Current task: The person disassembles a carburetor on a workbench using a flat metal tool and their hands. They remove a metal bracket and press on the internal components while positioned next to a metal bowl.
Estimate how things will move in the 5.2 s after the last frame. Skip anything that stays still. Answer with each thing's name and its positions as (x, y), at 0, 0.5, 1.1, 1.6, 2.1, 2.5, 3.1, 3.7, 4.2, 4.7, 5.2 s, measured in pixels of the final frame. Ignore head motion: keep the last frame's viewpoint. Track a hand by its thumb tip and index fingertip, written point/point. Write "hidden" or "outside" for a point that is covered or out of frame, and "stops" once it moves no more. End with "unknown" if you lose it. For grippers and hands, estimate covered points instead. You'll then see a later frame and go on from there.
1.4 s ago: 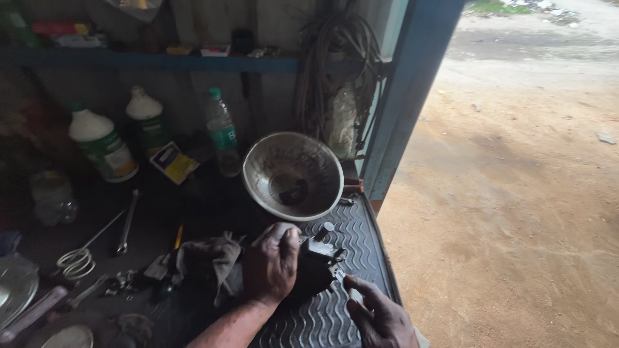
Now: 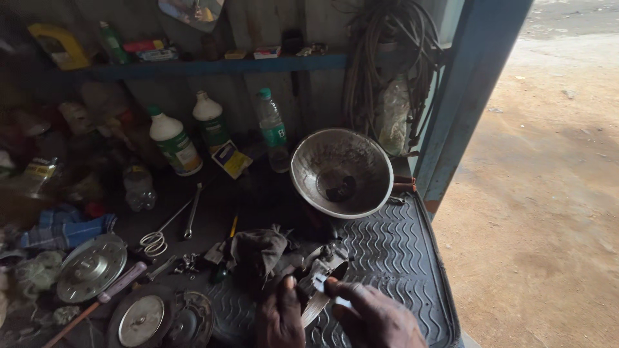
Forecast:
grey metal carburetor: (320, 276) (336, 265) (340, 265) (345, 267) (347, 231) (355, 231) (354, 227) (349, 232) (329, 235) stops
flat hacksaw blade: (372, 327) (405, 332) (442, 330) (416, 327) (428, 305) (418, 312) (414, 309) (402, 329) (389, 292) (399, 292) (400, 301)
left hand: (286, 287)/(294, 270) (306, 272)/(314, 256) (308, 266)/(320, 256) (321, 259)/(332, 254) (328, 220)/(334, 216) (341, 218)/(348, 214) (337, 216)/(343, 217) (328, 219)/(339, 220) (303, 224)/(319, 221) (303, 232)/(318, 227) (296, 234)/(311, 228)
right hand: (335, 320)/(323, 285) (366, 317)/(361, 281) (388, 298)/(381, 270) (372, 309)/(368, 283) (380, 259)/(386, 236) (373, 255)/(383, 231) (376, 259)/(381, 242) (372, 276)/(380, 254) (353, 243)/(352, 245) (350, 242)/(347, 249) (342, 243)/(344, 244)

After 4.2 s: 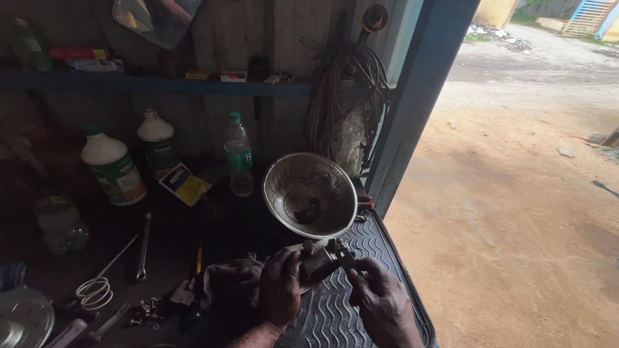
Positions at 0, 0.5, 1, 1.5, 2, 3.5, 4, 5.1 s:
grey metal carburetor: (319, 263) (317, 263) (314, 266) (316, 267) (317, 267) (345, 287) (348, 285) (341, 281)
flat hacksaw blade: (390, 310) (402, 309) (408, 317) (401, 319) (396, 325) outside (447, 300) (445, 293)
left hand: (293, 255)/(305, 250) (289, 263)/(301, 257) (284, 267)/(295, 258) (287, 268)/(294, 262) (288, 268)/(297, 261) (338, 289)/(336, 279) (333, 281)/(338, 277) (328, 258)/(331, 265)
right hand: (350, 268)/(346, 271) (351, 268)/(346, 275) (348, 270)/(346, 271) (349, 273)/(343, 267) (342, 279)/(340, 278) (402, 314)/(396, 305) (392, 286)/(379, 282) (394, 282)/(385, 281)

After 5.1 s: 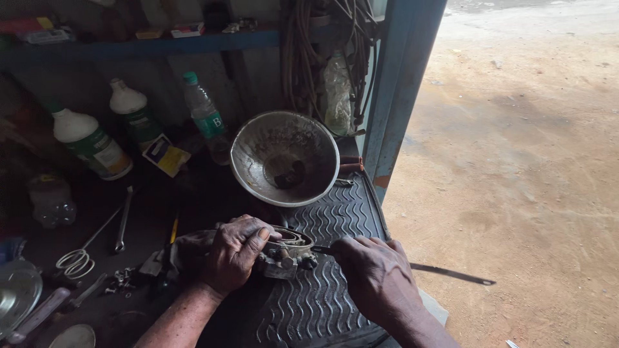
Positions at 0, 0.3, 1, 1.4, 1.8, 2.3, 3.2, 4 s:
grey metal carburetor: (283, 253) (280, 247) (292, 240) (289, 234) (294, 232) (295, 233) (291, 235) (296, 250)
flat hacksaw blade: (401, 265) (422, 301) (404, 287) (402, 296) (390, 304) (386, 318) (374, 307) (414, 243)
left hand: (266, 230)/(275, 236) (263, 220)/(274, 228) (270, 206)/(272, 220) (266, 200)/(269, 215) (271, 199)/(272, 215) (273, 197)/(276, 208) (268, 204)/(286, 203) (287, 258)/(295, 237)
right hand: (341, 254)/(335, 252) (348, 270)/(340, 267) (342, 246)/(342, 248) (343, 251)/(339, 249) (333, 258)/(335, 265) (331, 261)/(332, 275) (332, 249)/(331, 270) (348, 234)/(332, 229)

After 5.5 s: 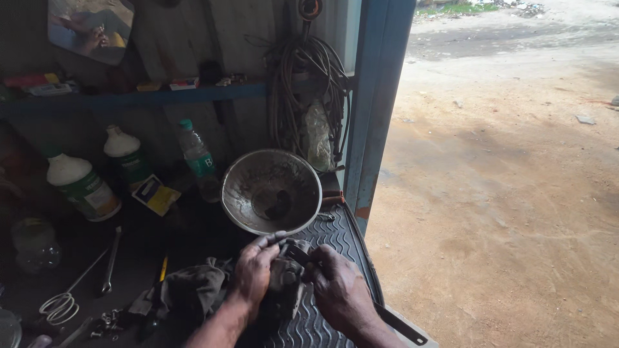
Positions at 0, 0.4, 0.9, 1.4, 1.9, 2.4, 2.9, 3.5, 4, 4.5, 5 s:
grey metal carburetor: (287, 270) (303, 271) (295, 272) (305, 276) (304, 275) (298, 266) (302, 264) (300, 263) (298, 271) (305, 261) (311, 260)
flat hacksaw blade: (357, 295) (408, 302) (392, 300) (381, 321) (381, 331) (393, 324) (389, 306) (395, 291) (383, 269) (411, 275) (404, 301)
left hand: (275, 248)/(286, 238) (318, 292)/(304, 239) (308, 294)/(295, 240) (315, 298)/(300, 242) (315, 294)/(303, 242) (309, 287)/(294, 237) (314, 285)/(302, 232) (319, 284)/(300, 231) (313, 292)/(307, 240) (311, 288)/(305, 237) (323, 283)/(310, 229)
right hand: (310, 266)/(310, 263) (349, 261)/(345, 255) (325, 256)/(319, 245) (329, 267)/(326, 254) (323, 280)/(319, 262) (327, 272)/(322, 261) (329, 260)/(324, 247) (333, 263)/(325, 259) (334, 268)/(317, 247) (351, 252)/(347, 248) (344, 249)/(342, 234)

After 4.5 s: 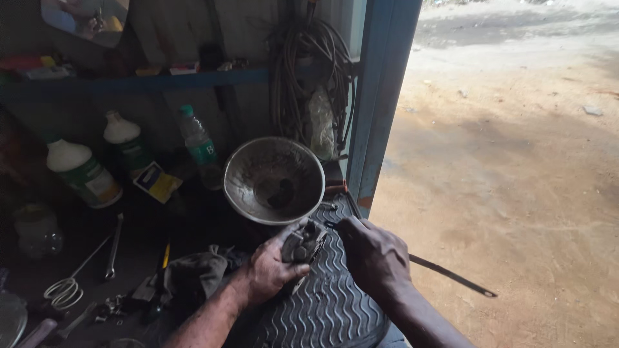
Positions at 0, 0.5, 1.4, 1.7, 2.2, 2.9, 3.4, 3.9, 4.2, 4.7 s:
grey metal carburetor: (303, 246) (308, 244) (304, 239) (299, 238) (296, 244) (301, 241) (298, 242) (287, 237) (287, 243) (293, 240)
flat hacksaw blade: (408, 257) (402, 282) (396, 288) (397, 280) (388, 251) (399, 259) (363, 227) (382, 222) (375, 205) (406, 218)
left hand: (309, 271)/(302, 222) (321, 266)/(307, 213) (317, 258)/(300, 212) (307, 256)/(294, 214) (312, 261)/(304, 215) (315, 259)/(296, 215) (309, 263)/(300, 213) (294, 262)/(300, 212) (291, 272)/(313, 224) (289, 266)/(303, 214)
right hand: (349, 235)/(345, 232) (341, 233)/(339, 218) (328, 242)/(322, 234) (322, 249)/(316, 243) (324, 250)/(309, 237) (328, 243)/(322, 240) (330, 232)/(322, 228) (314, 235)/(305, 227) (303, 242)/(288, 243) (328, 239)/(328, 246)

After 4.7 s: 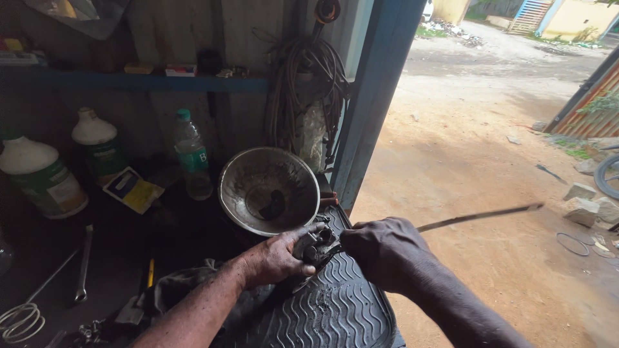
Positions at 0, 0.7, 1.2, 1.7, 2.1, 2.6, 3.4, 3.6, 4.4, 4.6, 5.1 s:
grey metal carburetor: (315, 247) (317, 234) (313, 235) (314, 239) (334, 236) (336, 230) (339, 234) (339, 238) (337, 232) stops
flat hacksaw blade: (433, 225) (431, 265) (419, 255) (409, 253) (426, 263) (434, 266) (429, 277) (424, 274) (368, 291) (369, 287) (378, 285)
left hand: (314, 274)/(323, 222) (321, 257)/(322, 212) (318, 258)/(312, 210) (325, 259)/(318, 215) (343, 263)/(335, 215) (346, 256)/(334, 212) (350, 259)/(337, 211) (350, 262)/(338, 215) (348, 256)/(336, 211) stops
right hand: (355, 246)/(355, 253) (352, 242)/(354, 243) (351, 238)/(345, 232) (347, 237)/(344, 234) (362, 223)/(361, 226) (373, 226)/(370, 230) (368, 229)/(363, 234) (366, 227)/(365, 231) (355, 248)/(353, 233) (357, 235)/(354, 220) (352, 244)/(345, 231)

